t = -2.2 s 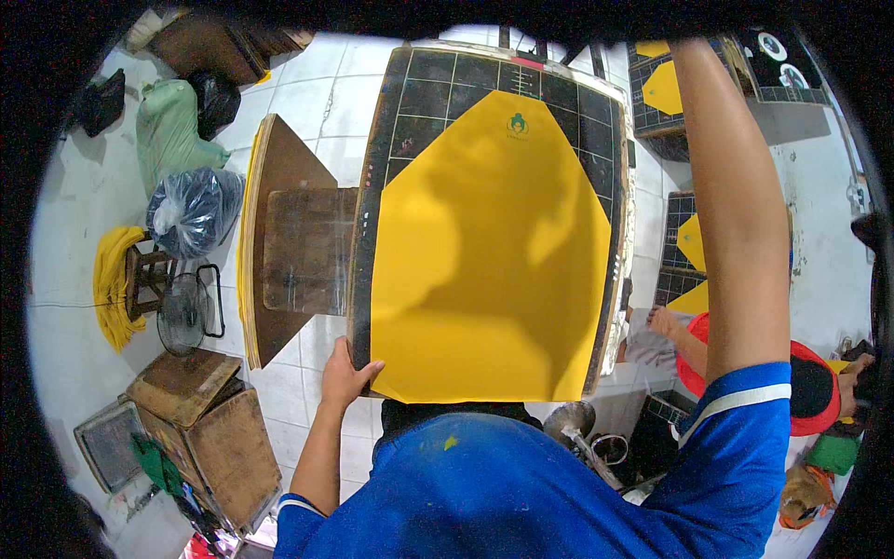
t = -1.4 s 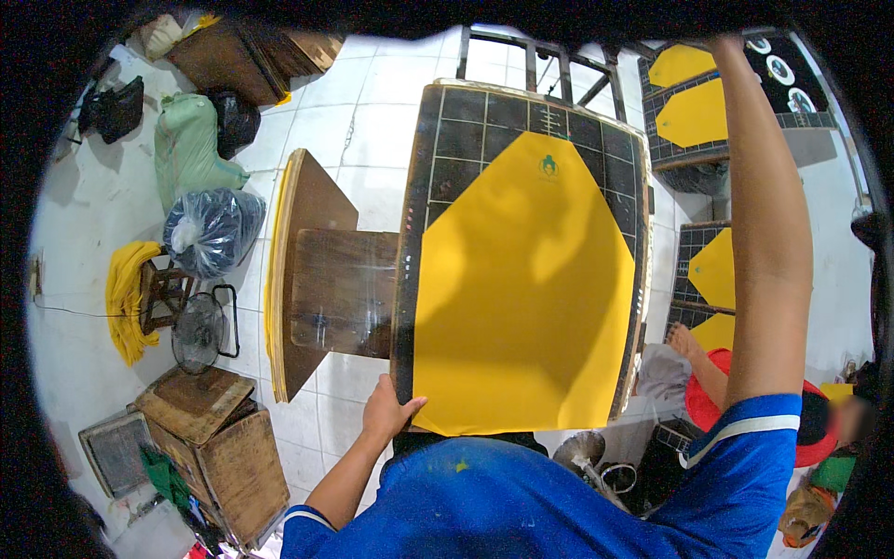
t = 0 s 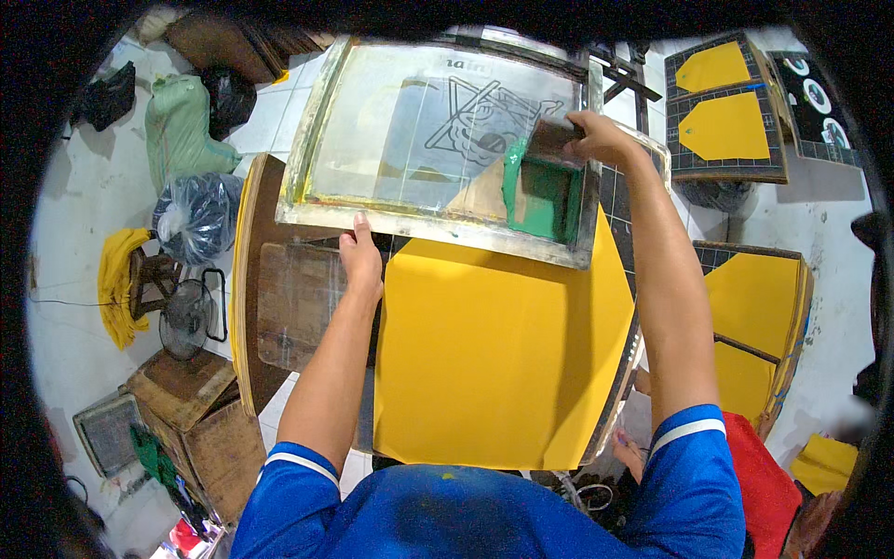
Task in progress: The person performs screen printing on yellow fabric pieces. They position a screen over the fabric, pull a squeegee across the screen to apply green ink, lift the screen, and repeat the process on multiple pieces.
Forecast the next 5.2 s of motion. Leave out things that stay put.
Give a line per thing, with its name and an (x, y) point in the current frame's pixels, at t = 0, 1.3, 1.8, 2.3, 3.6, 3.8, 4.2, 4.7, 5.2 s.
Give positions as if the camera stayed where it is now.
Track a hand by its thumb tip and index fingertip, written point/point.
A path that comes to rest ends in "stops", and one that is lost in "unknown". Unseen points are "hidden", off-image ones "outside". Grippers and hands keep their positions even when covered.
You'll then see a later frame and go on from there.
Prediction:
screen printing frame: (440, 143) (441, 139) outside outside outside outside hidden hidden hidden
small squeegee: (556, 138) (544, 222) (737, 40) hidden (740, 5) (736, 8) hidden hidden hidden
grid board with yellow fabric: hidden hidden hidden (290, 264) (297, 300) (284, 313) (479, 300) (504, 302) (511, 296)
left hand: (357, 214)/(363, 232) (357, 217)/(366, 222) (342, 125)/(317, 79) (259, 328)/(261, 327) (263, 451)/(280, 467) (238, 475)/(252, 492) (354, 410)/(339, 412) (384, 428)/(358, 408) (390, 426)/(364, 406)
right hand: (569, 143)/(561, 124) (571, 234)/(559, 211) (719, 24)/(732, 12) unknown

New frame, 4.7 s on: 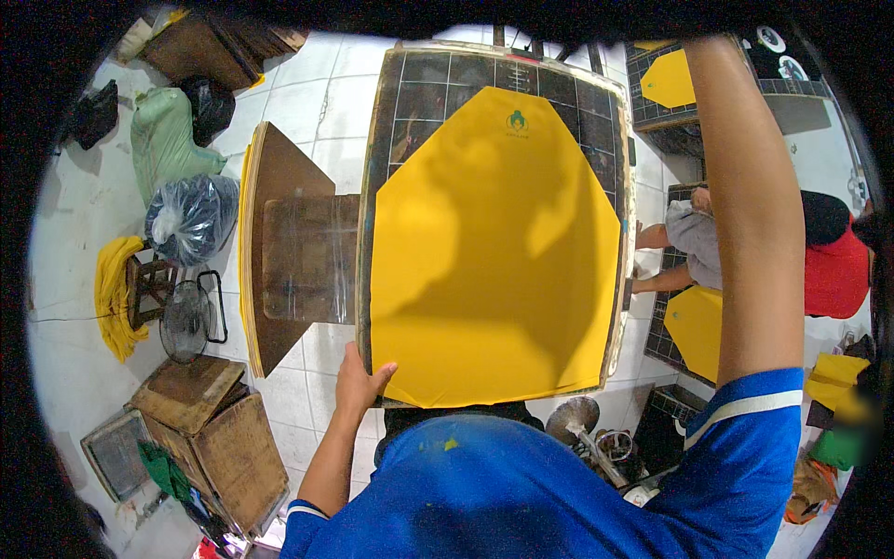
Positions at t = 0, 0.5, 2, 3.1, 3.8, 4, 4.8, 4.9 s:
screen printing frame: hidden hidden (422, 101) (422, 99) outside outside outside outside
small squeegee: hidden hidden (515, 83) (517, 99) outside hidden hidden hidden
left hand: (393, 367)/(364, 351) (398, 364)/(370, 348) (363, 161)/(358, 184) (353, 164)/(360, 170) (358, 78)/(338, 55) (250, 223)/(248, 223) (239, 260)/(239, 272) (217, 265)/(218, 278)
right hand: outside outside (527, 89)/(517, 71) (536, 98)/(525, 83) outside outside outside outside

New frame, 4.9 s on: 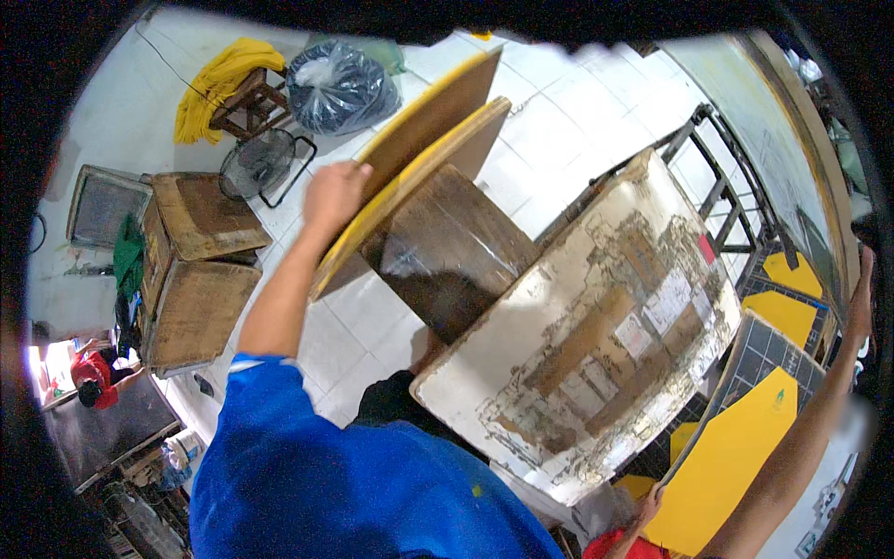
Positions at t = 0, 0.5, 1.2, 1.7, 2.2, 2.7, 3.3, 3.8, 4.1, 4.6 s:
screen printing frame: (768, 140) (766, 142) hidden hidden hidden (684, 178) (620, 207) (619, 208) (624, 207) (627, 210)
small squeegee: hidden (861, 257) hidden hidden hidden (754, 312) (669, 288) (680, 270) (661, 308) (687, 262)
grid board with yellow fabric: (408, 137) (434, 222) (542, 322) (570, 346) (577, 344) (586, 348) stops
left hand: (363, 169)/(349, 179) (311, 326)/(304, 334) (384, 343)/(368, 344) (423, 387)/(415, 357) (423, 382)/(409, 349) (606, 175)/(594, 157) (543, 218)/(523, 225) (543, 216)/(522, 220) (546, 218)/(535, 223) (546, 217)/(538, 218)
right hand: (865, 267)/(868, 245) (855, 238)/(861, 251) (848, 256)/(850, 278) (859, 239)/(860, 265) (869, 238)/(868, 267) (741, 301)/(766, 307) (673, 300)/(681, 289) (686, 294)/(690, 274) (670, 323)/(678, 304) (693, 277)/(695, 260)

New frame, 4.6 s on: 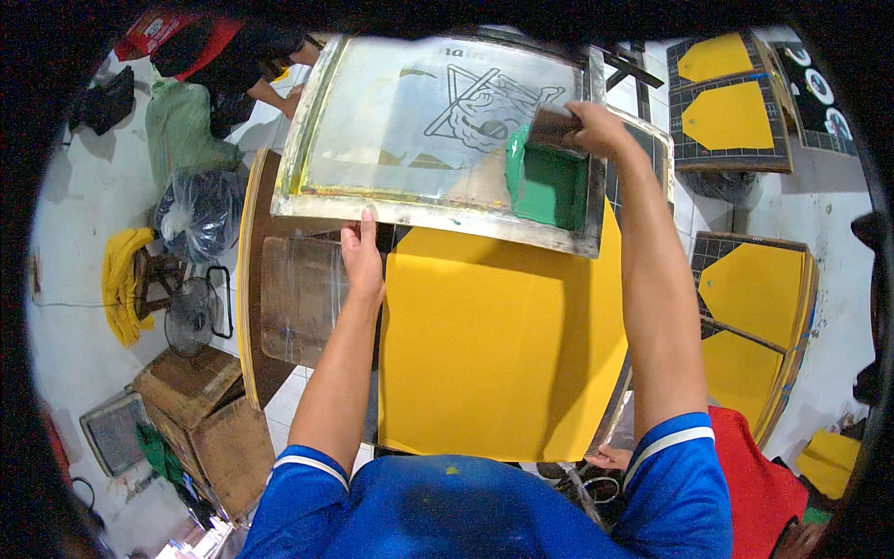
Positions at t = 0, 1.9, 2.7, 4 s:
screen printing frame: (444, 134) hidden outside hidden
small squeegee: (556, 129) hidden outside hidden
grid board with yellow fabric: hidden (254, 246) (279, 292) (499, 302)
left hand: (364, 211)/(368, 213) (237, 289)/(239, 302) (265, 443)/(284, 451) (378, 430)/(349, 413)

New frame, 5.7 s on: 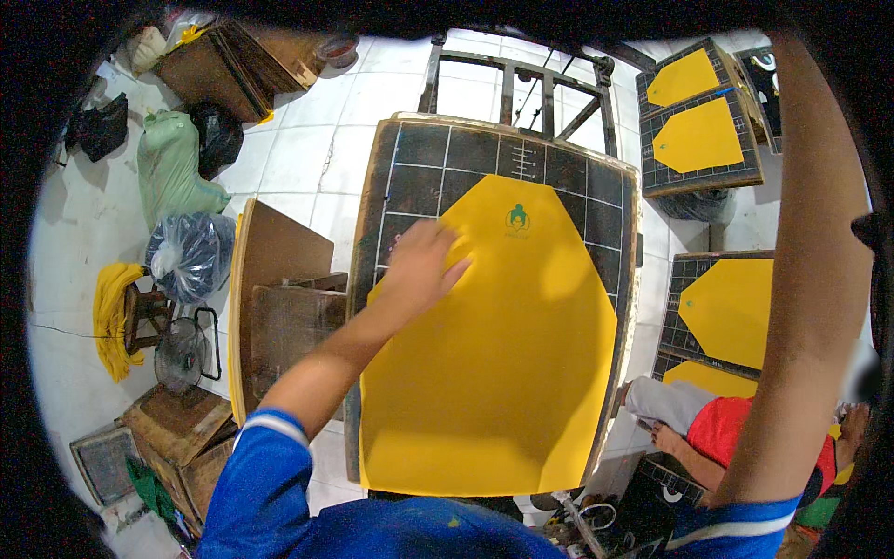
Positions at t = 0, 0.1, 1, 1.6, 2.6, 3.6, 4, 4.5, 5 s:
screen printing frame: hidden hidden hidden hidden (408, 160) (416, 202) (421, 205) (421, 196) (421, 197)
small squeegee: hidden hidden hidden hidden (555, 203) (508, 170) (508, 226) (517, 245) (515, 250)
left hand: (464, 264)/(452, 235) (502, 227)/(497, 197) (546, 176)/(542, 147) (605, 312)/(618, 293) (259, 213)/(277, 201) (350, 262)/(359, 272) stops

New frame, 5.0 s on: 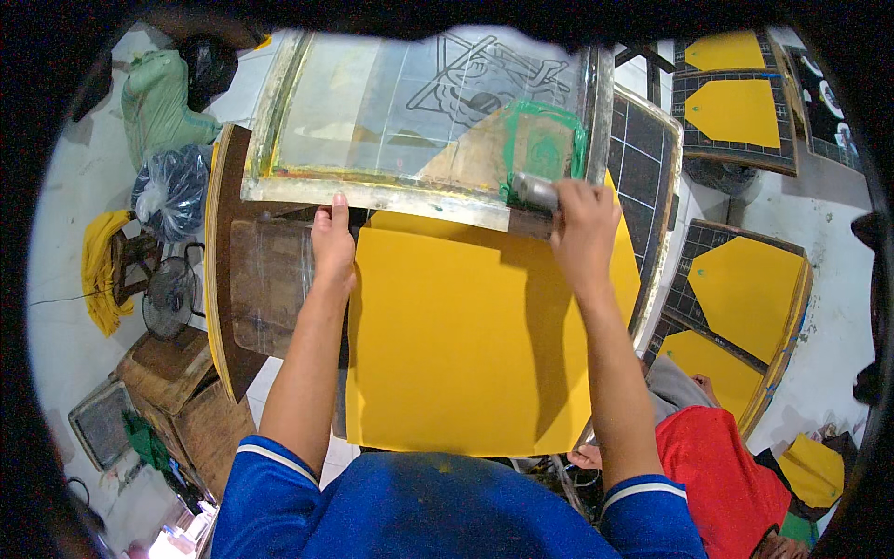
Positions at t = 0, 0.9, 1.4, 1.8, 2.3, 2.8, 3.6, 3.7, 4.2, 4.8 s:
screen printing frame: (430, 120) (434, 111) (523, 14) outside outside outside outside hidden hidden hidden
small squeegee: (539, 193) (537, 205) (686, 90) hidden hidden hidden (756, 13) hidden hidden hidden
grid board with yellow fabric: hidden hidden hidden (242, 244) (238, 258) (161, 317) (307, 298) (372, 289) (478, 306) (486, 305)
left hand: (337, 191)/(346, 204) (330, 198)/(340, 196) (230, 86)/(248, 50) (227, 307)/(238, 313) (235, 310)/(231, 312) (211, 447)/(200, 442) (242, 456)/(247, 462) (268, 427)/(269, 433) (359, 418)/(332, 397) (365, 425)/(338, 408)
right hand: (560, 202)/(557, 179) (563, 225)/(554, 194) unknown

